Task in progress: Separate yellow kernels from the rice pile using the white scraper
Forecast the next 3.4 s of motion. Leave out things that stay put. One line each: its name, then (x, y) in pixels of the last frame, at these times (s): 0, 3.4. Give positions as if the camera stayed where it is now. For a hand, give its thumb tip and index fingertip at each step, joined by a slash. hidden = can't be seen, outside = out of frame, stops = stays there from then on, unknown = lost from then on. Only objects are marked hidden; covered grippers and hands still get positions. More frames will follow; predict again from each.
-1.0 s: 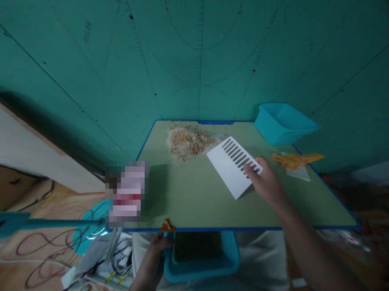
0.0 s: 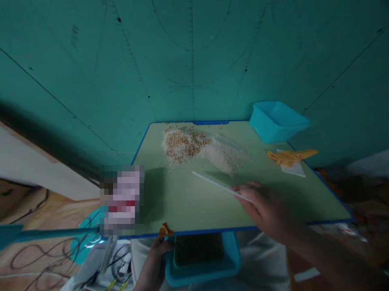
white slotted scraper: (222, 186) (190, 145)
right hand: (243, 196)/(236, 196) (204, 142)/(200, 141)

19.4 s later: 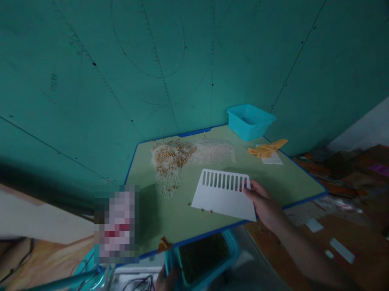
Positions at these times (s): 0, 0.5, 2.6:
white slotted scraper: (224, 194) (214, 194) (184, 176)
teal tub of green beans: hidden (190, 269) (200, 264)
right hand: (243, 187)/(240, 184) (232, 186)/(229, 183) (196, 166)/(195, 164)

